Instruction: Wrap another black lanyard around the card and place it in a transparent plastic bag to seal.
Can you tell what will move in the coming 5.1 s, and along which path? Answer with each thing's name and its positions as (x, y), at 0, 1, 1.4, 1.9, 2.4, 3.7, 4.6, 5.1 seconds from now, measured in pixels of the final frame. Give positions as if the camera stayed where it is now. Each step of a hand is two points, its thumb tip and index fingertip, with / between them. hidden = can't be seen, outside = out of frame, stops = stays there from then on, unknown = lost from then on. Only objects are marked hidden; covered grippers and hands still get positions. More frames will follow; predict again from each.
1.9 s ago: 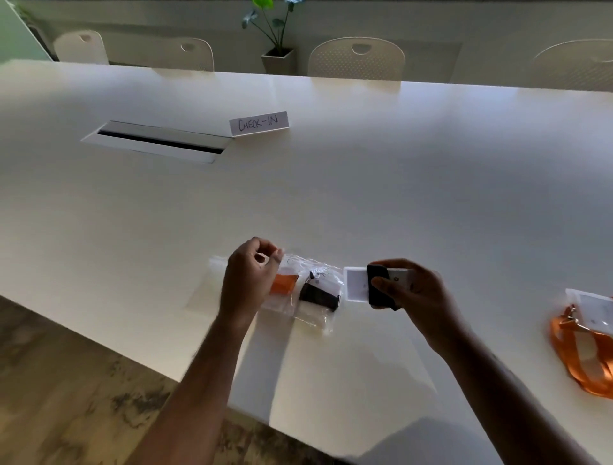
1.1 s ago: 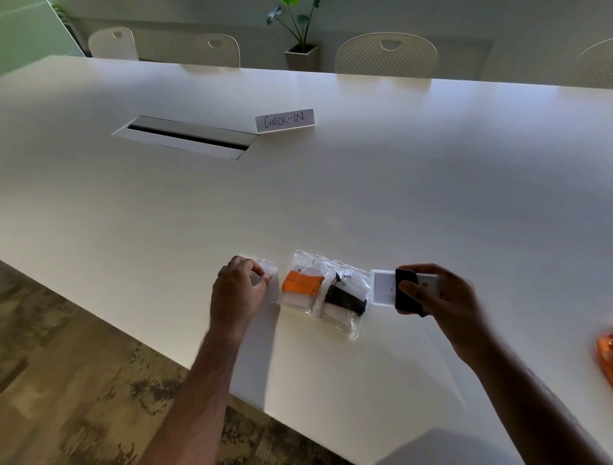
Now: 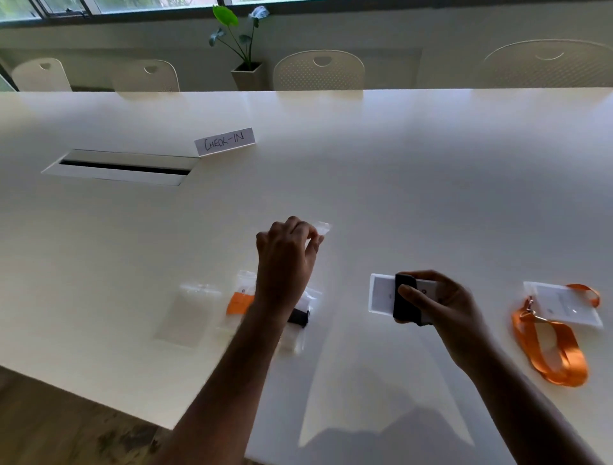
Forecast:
card with black lanyard: (403, 297) (464, 299) (472, 303) (463, 308) (447, 308) (444, 299) (436, 286) (420, 281)
transparent zip bag: (314, 242) (384, 302) (384, 299) (384, 299) (386, 298) (415, 273) (430, 281) (428, 281)
left hand: (320, 240)/(314, 243) (396, 318)/(389, 318) (412, 310)/(394, 312) (403, 307)/(393, 316) (401, 308)/(395, 317) (428, 305)/(423, 307) (447, 312)/(440, 314) (444, 304)/(439, 310)
right hand: (407, 288)/(404, 278) (472, 292)/(463, 284) (480, 298)/(472, 290) (469, 301)/(463, 294) (453, 299)/(450, 295) (454, 295)/(450, 290) (450, 295)/(449, 293) (441, 298)/(437, 296)

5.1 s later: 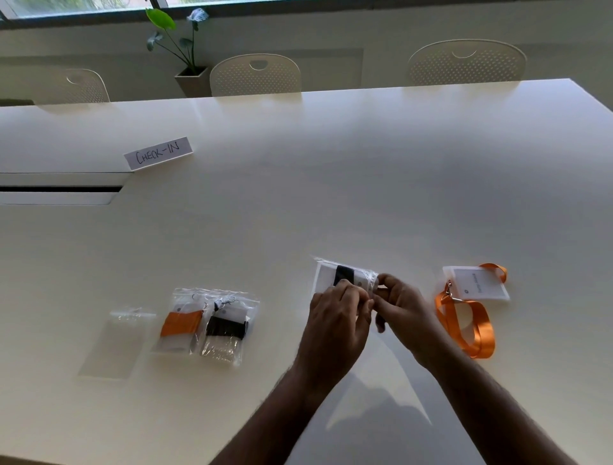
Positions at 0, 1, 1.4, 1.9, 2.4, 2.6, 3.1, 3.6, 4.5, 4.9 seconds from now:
card with black lanyard: (345, 279) (335, 275) (343, 284) (352, 314) (345, 317) (345, 320) (346, 316) (346, 315) (339, 313) (344, 315)
transparent zip bag: (343, 280) (333, 276) (345, 283) (351, 312) (345, 314) (345, 317) (346, 313) (346, 312) (339, 311) (344, 312)
left hand: (365, 299)/(363, 305) (354, 304)/(361, 290) (334, 283)/(337, 274) (329, 283)/(331, 283) (324, 280)/(323, 285) (324, 282)/(321, 290) (324, 282)/(325, 280) stops
right hand: (366, 293)/(362, 292) (370, 289)/(362, 287) (373, 287)/(377, 277) (375, 284)/(371, 278) (373, 289)/(367, 289) (374, 288)/(368, 291) (374, 283)/(370, 287) (373, 284)/(369, 288) (354, 283)/(356, 288) (357, 281)/(357, 286)

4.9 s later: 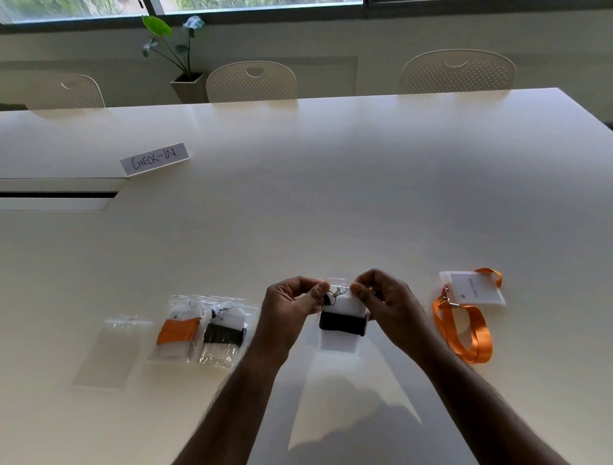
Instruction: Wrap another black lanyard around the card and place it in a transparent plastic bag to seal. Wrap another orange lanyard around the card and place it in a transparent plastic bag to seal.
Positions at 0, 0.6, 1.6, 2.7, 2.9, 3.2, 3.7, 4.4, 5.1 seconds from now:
card with black lanyard: (343, 321) (306, 323) (188, 323) (182, 324) (180, 325) stops
transparent zip bag: (343, 318) (306, 321) (188, 322) (182, 323) (179, 325) stops
card with orange lanyard: (471, 296) (471, 296) (471, 296) (471, 296) (471, 296) (471, 296) (471, 296) (458, 293) (455, 293)
left hand: (325, 286)/(326, 287) (283, 291)/(283, 284) (171, 309)/(164, 294) (176, 303)/(167, 283) (209, 294)/(199, 270) (265, 290)/(258, 261) (350, 299)/(341, 266) (388, 312)/(373, 277) (422, 301)/(407, 268)
right hand: (355, 287)/(356, 292) (320, 319)/(320, 300) (200, 332)/(206, 292) (210, 318)/(220, 274) (234, 315)/(247, 272) (287, 309)/(302, 268) (409, 296)/(403, 265) (461, 306)/(462, 263) (466, 287)/(451, 281)

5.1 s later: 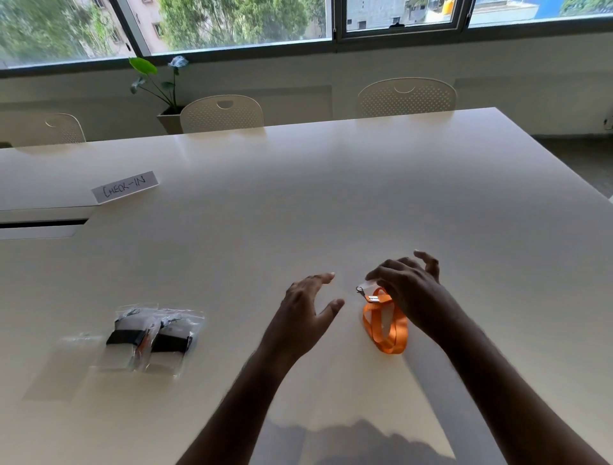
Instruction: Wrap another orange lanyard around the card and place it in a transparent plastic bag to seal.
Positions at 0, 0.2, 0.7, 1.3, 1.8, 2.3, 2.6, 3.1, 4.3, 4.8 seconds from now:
card with orange lanyard: (379, 292) (362, 295) (345, 285) (321, 265) (298, 290) (279, 265) (275, 262) (280, 265) (309, 300) (281, 258)
left hand: (339, 299)/(329, 271) (348, 299)/(338, 269) (317, 293)/(316, 291) (308, 295)/(299, 287) (282, 288)/(280, 277) (261, 277)/(253, 273) (261, 277)/(250, 277) (270, 279)/(253, 285) (283, 300)/(272, 295) (257, 275)/(239, 273)
right hand: (384, 285)/(369, 280) (363, 293)/(347, 288) (339, 284)/(348, 245) (328, 281)/(322, 278) (313, 281)/(301, 274) (317, 293)/(311, 289) (318, 286)/(311, 285) (279, 292)/(271, 302) (302, 231)/(284, 228) (289, 293)/(282, 292)

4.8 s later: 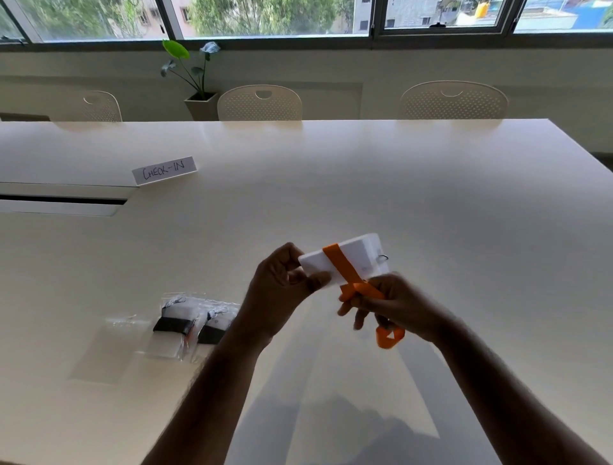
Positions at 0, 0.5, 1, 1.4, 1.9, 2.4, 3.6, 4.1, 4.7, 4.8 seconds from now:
card with orange lanyard: (345, 261) (316, 252) (302, 244) (310, 253) (347, 291) (372, 303) (321, 254) (327, 260) (342, 284) (337, 291)
left hand: (329, 279)/(308, 273) (307, 266)/(286, 269) (294, 257)/(275, 261) (302, 266)/(284, 268) (335, 296)/(321, 292) (347, 306)/(336, 300) (308, 269)/(293, 269) (319, 271)/(300, 273) (336, 291)/(322, 298) (333, 294)/(321, 299)
right hand: (354, 299)/(345, 297) (348, 312)/(340, 315) (352, 331)/(336, 320) (351, 306)/(340, 308) (368, 237)/(354, 233) (375, 241)/(358, 243) (337, 303)/(334, 312) (348, 281)/(341, 296) (348, 277)/(339, 281) (345, 281)/(335, 277)

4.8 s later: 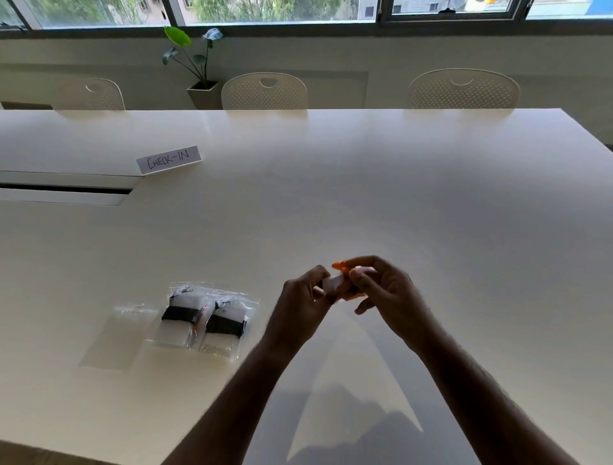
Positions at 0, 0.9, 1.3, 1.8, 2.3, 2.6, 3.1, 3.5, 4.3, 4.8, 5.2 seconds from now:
card with orange lanyard: (347, 282) (303, 291) (282, 289) (261, 292) (253, 300) (255, 300) (256, 302) (253, 302) (238, 284) (271, 272) (276, 281)
transparent zip bag: (119, 337) (119, 337) (119, 337) (128, 329) (120, 331) (119, 328) (121, 327) (117, 325) (188, 284) (228, 276) (231, 259)
left hand: (342, 285)/(331, 290) (287, 295)/(277, 290) (177, 290)/(174, 292) (131, 343)/(128, 318) (124, 324)/(118, 326) (132, 326)/(120, 331) (128, 329)/(121, 337) (117, 325)/(112, 332) (191, 288)/(187, 292) (232, 276)/(231, 278) (241, 269)/(240, 269)
right hand: (355, 271)/(345, 268) (305, 290)/(301, 275) (287, 291)/(281, 278) (265, 292)/(259, 280) (256, 299)/(251, 288) (258, 300)/(253, 288) (258, 300)/(254, 289) (254, 302)/(253, 290) (245, 284)/(251, 274) (273, 275)/(285, 265) (279, 279)/(290, 272)

